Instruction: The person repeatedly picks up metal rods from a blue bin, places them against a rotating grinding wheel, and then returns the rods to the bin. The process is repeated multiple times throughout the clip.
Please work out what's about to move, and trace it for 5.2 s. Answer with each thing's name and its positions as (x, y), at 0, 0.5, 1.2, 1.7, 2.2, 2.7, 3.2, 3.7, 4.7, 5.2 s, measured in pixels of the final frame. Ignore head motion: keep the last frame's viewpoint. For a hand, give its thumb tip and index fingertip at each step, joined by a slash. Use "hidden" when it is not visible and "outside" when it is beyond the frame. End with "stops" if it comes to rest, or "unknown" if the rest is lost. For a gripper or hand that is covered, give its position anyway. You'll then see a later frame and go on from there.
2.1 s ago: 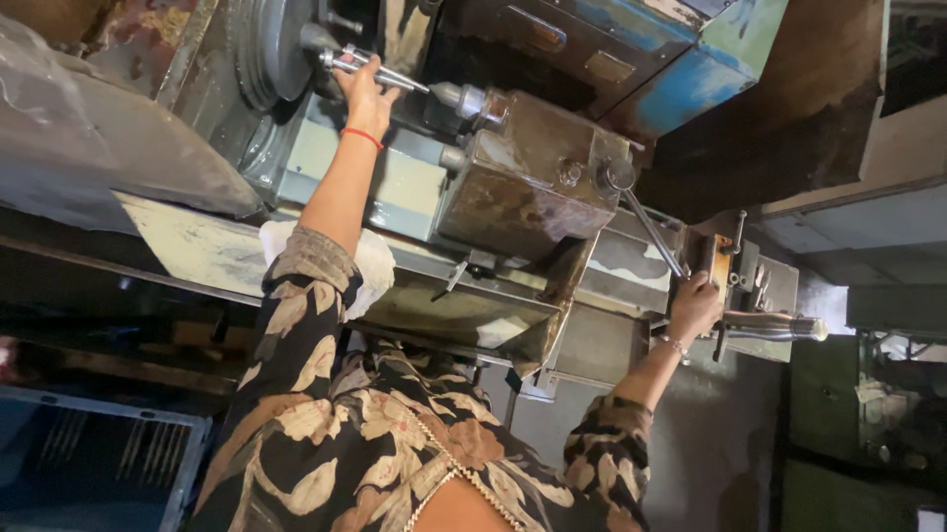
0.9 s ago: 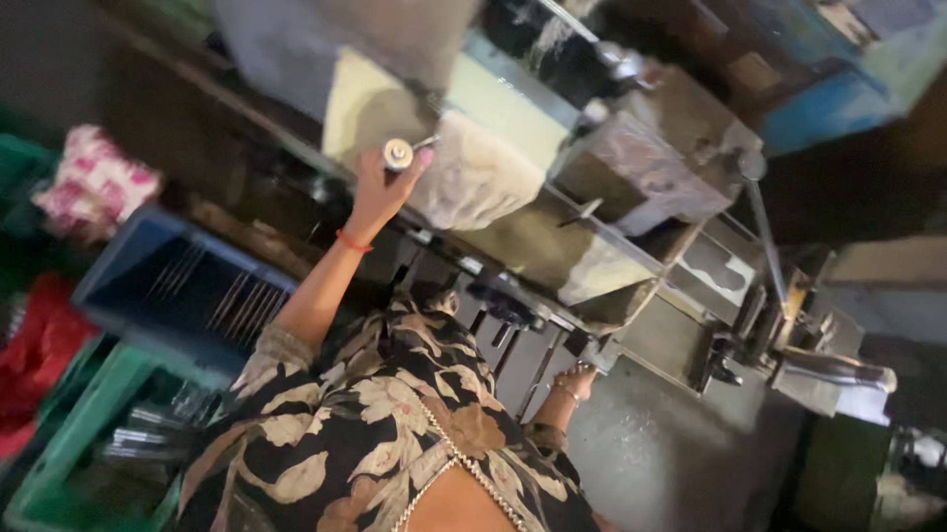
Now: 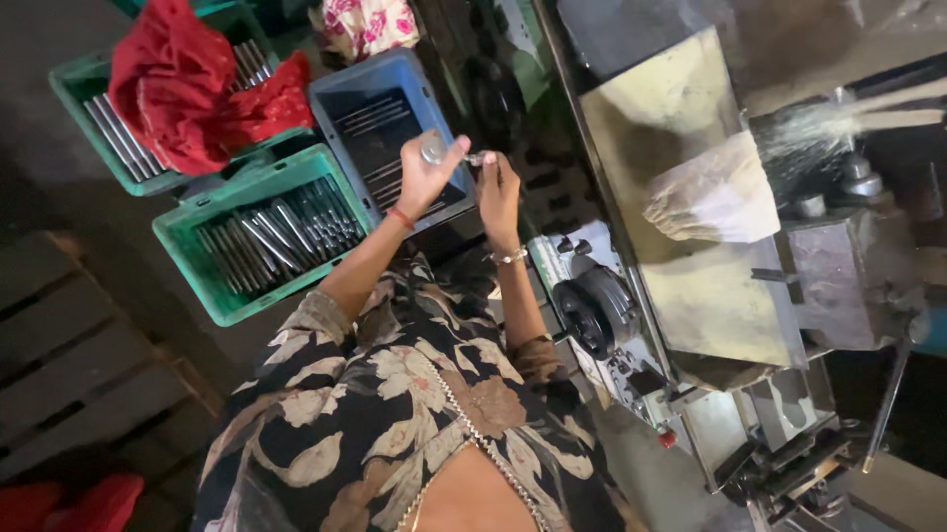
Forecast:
steel rod: (431, 151) (421, 132) (430, 207) hidden hidden hidden hidden hidden hidden hidden
steel rod: hidden hidden hidden hidden (333, 179) (444, 187) (468, 184) (468, 197) (475, 206) (487, 204)
ring clamp with screw handle: (451, 155) (463, 154) (548, 198) (554, 234) (536, 231) (487, 192) (483, 185) (482, 202) (485, 214) (495, 214)
left hand: (468, 138)/(440, 160) (451, 110)/(442, 138) (436, 206)/(444, 200) (336, 218)/(347, 204) (298, 162)/(298, 151) (451, 190)/(450, 181) (485, 199)/(484, 170) (489, 218)/(486, 189) (505, 225)/(493, 211) (508, 222)/(498, 217)
right hand: (490, 148)/(473, 159) (456, 144)/(460, 134) (566, 222)/(567, 213) (566, 253)/(566, 245) (549, 248)/(548, 239) (514, 214)/(511, 204) (503, 212)/(509, 201) (524, 218)/(507, 214) (498, 240)/(515, 234) (500, 243)/(515, 234)

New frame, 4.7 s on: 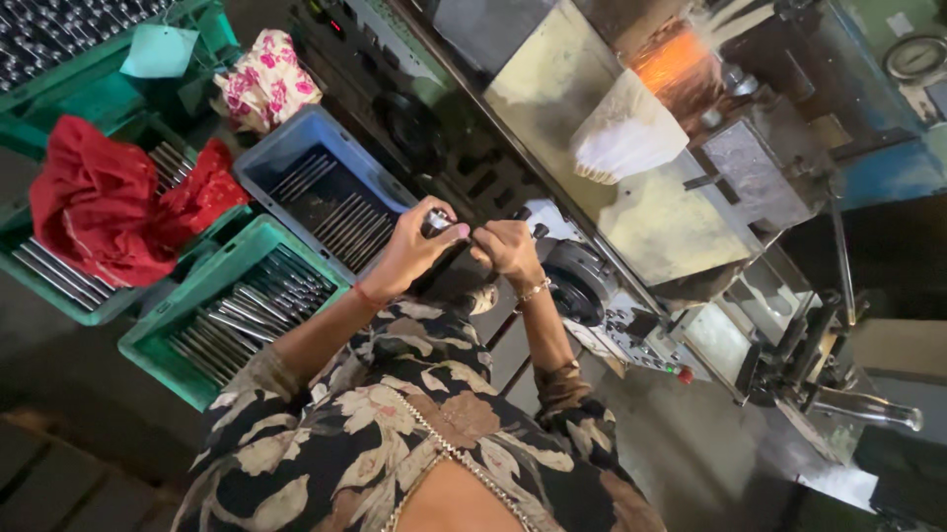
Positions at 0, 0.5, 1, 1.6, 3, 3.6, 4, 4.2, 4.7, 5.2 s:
steel rod: (435, 222) (445, 216) (450, 222) (436, 230) (622, 95) (617, 100) (620, 101) (627, 92) (627, 96) (661, 65)
ring clamp with screw handle: (447, 226) (456, 222) (461, 235) (455, 236) hidden hidden hidden hidden hidden (652, 30)
long metal tailstock lever: (842, 259) (842, 259) (842, 259) (842, 259) (802, 257) (797, 259) (801, 257) (801, 258) (810, 255) (813, 255)
left hand: (469, 228)/(453, 220) (470, 224)/(460, 224) (473, 232)/(464, 234) (463, 235)/(456, 234) (662, 36)/(643, 20) (655, 43)/(637, 35) (656, 42)/(640, 35) (659, 42)/(653, 22) (669, 46)/(660, 34) (683, 44)/(667, 16)
right hand: (467, 247)/(481, 236) (471, 247)/(481, 234) (470, 281)/(481, 283) (454, 273)/(489, 281) (811, 313)/(787, 330) (813, 323)/(783, 345) (816, 325)/(784, 338) (813, 328)/(779, 344) (820, 328)/(792, 338) (824, 332)/(798, 343)

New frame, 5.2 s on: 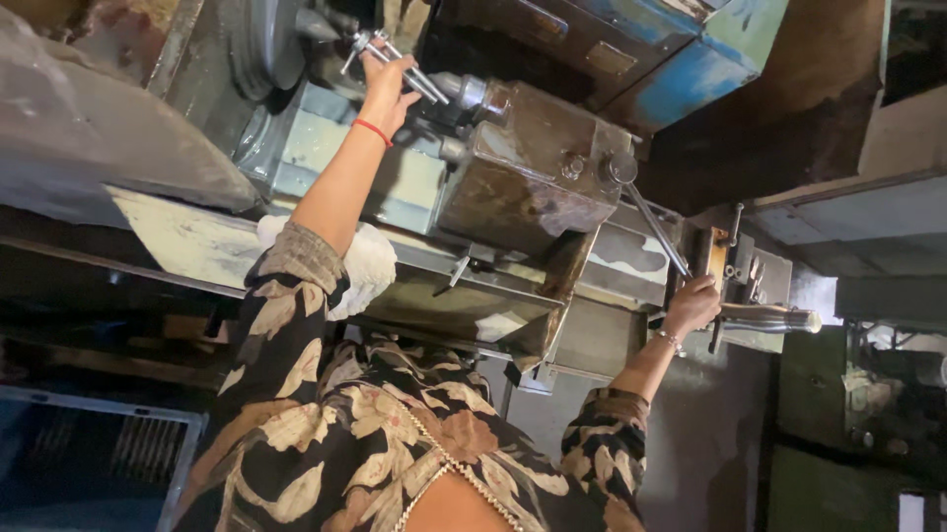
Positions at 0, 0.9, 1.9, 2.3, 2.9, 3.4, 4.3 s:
steel rod: (402, 72) (369, 66) (306, 175) (199, 347) (181, 373) (184, 407) (195, 436)
steel rod: (416, 74) (390, 61) (397, 66) (397, 66) hidden hidden hidden
ring clamp with screw handle: (380, 41) (350, 40) (351, 54) (351, 54) hidden hidden hidden
ring clamp with screw handle: (357, 47) (332, 53) (312, 159) (205, 336) (143, 379) (161, 408) (153, 435)
long metal tailstock lever: (658, 231) (652, 236) (671, 264) stops
flat metal gauge: (457, 272) (457, 272) (457, 272) (492, 260) (273, 358) (156, 489) outside
left hand: (420, 45)/(388, 16) (384, 26)/(347, 13) (347, 173)/(324, 205) (223, 328)/(224, 347) (111, 367)/(96, 343) (159, 409)/(158, 391) (140, 430)/(146, 414)
right hand: (717, 266)/(701, 279) (702, 274)/(690, 287) (580, 357)/(568, 362) (494, 214)/(522, 220) (322, 277)/(323, 278) (212, 387)/(220, 380) (238, 382)/(249, 384)

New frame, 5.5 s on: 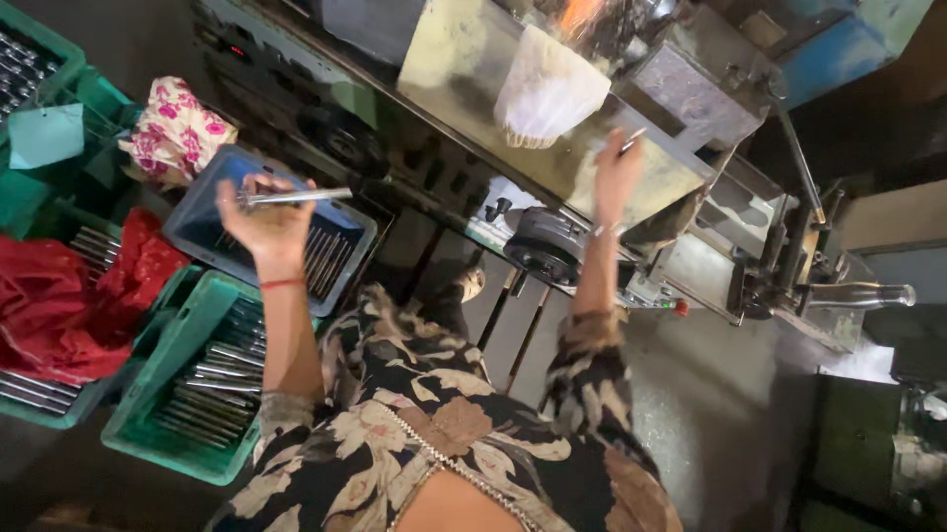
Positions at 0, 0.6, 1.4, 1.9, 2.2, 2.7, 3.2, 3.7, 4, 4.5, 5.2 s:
steel rod: (296, 197) (360, 204) (316, 229) (356, 258) hidden hidden hidden hidden hidden hidden hidden
steel rod: hidden hidden hidden hidden hidden hidden (279, 275) (446, 209) (462, 213) (453, 265) (465, 219)
ring clamp with screw handle: (244, 198) (371, 203) (330, 222) (394, 168) (450, 204) (460, 243) (450, 237) (469, 201) (477, 216) (464, 271) (481, 227)
flat metal gauge: (630, 142) (631, 110) stops
left hand: (229, 182)/(251, 193) (387, 183)/(375, 211) (330, 196)/(335, 213) (368, 255)/(359, 249) (336, 261)/(342, 253) (265, 330)/(270, 317) (261, 268)/(258, 264) (447, 219)/(451, 206) (470, 227)/(469, 201) (453, 267)/(467, 252) (485, 228)/(476, 229)
right hand: (616, 124)/(613, 135) (472, 188)/(461, 184) (356, 215)/(353, 200) (425, 181)/(422, 173) (476, 215)/(474, 210) (481, 256)/(481, 250) (467, 253)/(467, 247) (494, 223)/(490, 214) (496, 241)/(497, 229) (484, 277)/(475, 293) (491, 251)/(505, 247)

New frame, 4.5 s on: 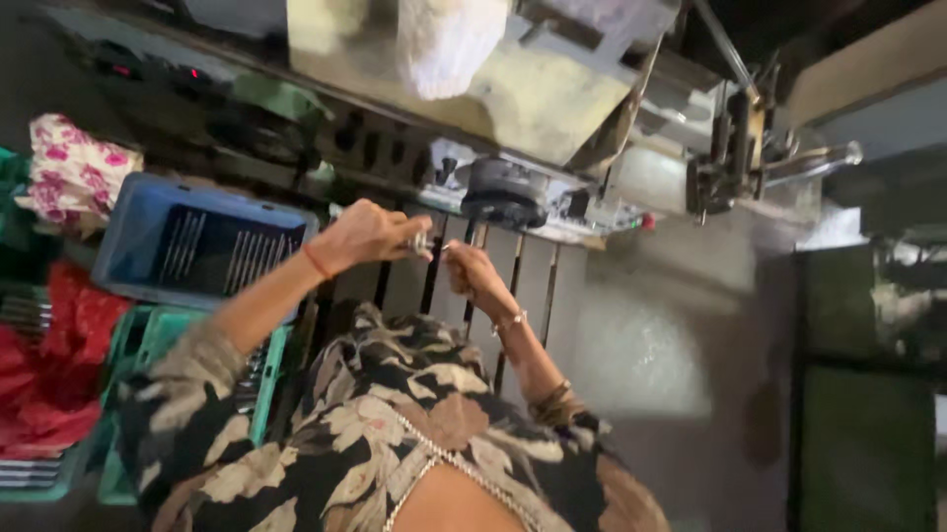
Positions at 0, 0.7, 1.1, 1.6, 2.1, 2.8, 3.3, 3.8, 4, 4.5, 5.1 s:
steel rod: (414, 241) (410, 188) (414, 164) (460, 116) (508, 45) (524, 34) outside outside outside outside outside
ring clamp with screw handle: (428, 244) (428, 193) (429, 174) (473, 130) (521, 60) outside outside outside outside outside outside
long metal tailstock lever: (728, 49) (728, 49) (728, 49) (728, 49) (728, 49) (728, 49) (692, 69) (700, 66) (702, 65) (697, 67) (702, 52)
left hand: (415, 243)/(424, 224) (435, 195)/(426, 198) (446, 187)/(436, 186) (488, 143)/(475, 132) (527, 86)/(516, 83) (564, 4)/(558, 8) outside outside outside outside outside
right hand: (451, 245)/(447, 262) (446, 217)/(459, 209) (447, 201)/(456, 196) (490, 164)/(492, 155) (530, 126)/(521, 133) (614, 74)/(629, 98) (731, 105)/(723, 135) (747, 108)/(738, 132) (747, 110)/(737, 133) (731, 127)/(721, 155) (729, 124)/(718, 143)

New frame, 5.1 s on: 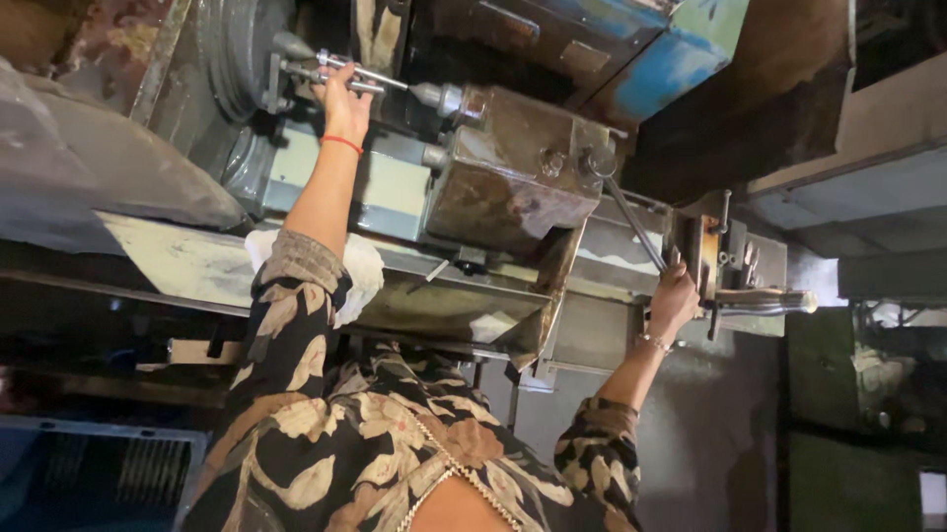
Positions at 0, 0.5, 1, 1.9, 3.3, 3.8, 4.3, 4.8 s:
steel rod: (352, 84) (351, 87) (293, 201) (239, 406) (208, 479) hidden hidden hidden
ring clamp with screw handle: (320, 78) (315, 81) (295, 197) (248, 411) (267, 441) (317, 456) (266, 465) (286, 446)
long metal tailstock lever: (636, 225) (653, 242) stops
left hand: (354, 45)/(324, 40) (332, 22)/(325, 35) (334, 194)/(323, 223) (289, 353)/(276, 382) (245, 416)/(236, 423) (211, 463)/(216, 454) (185, 507)/(196, 499) (89, 507)/(87, 506)
right hand: (681, 258)/(672, 270) (645, 331)/(630, 343) (558, 362)/(541, 366) (321, 356)/(311, 370) (346, 379)/(343, 368) (396, 414)/(384, 404) (344, 419)/(341, 409) (347, 413)/(343, 404)

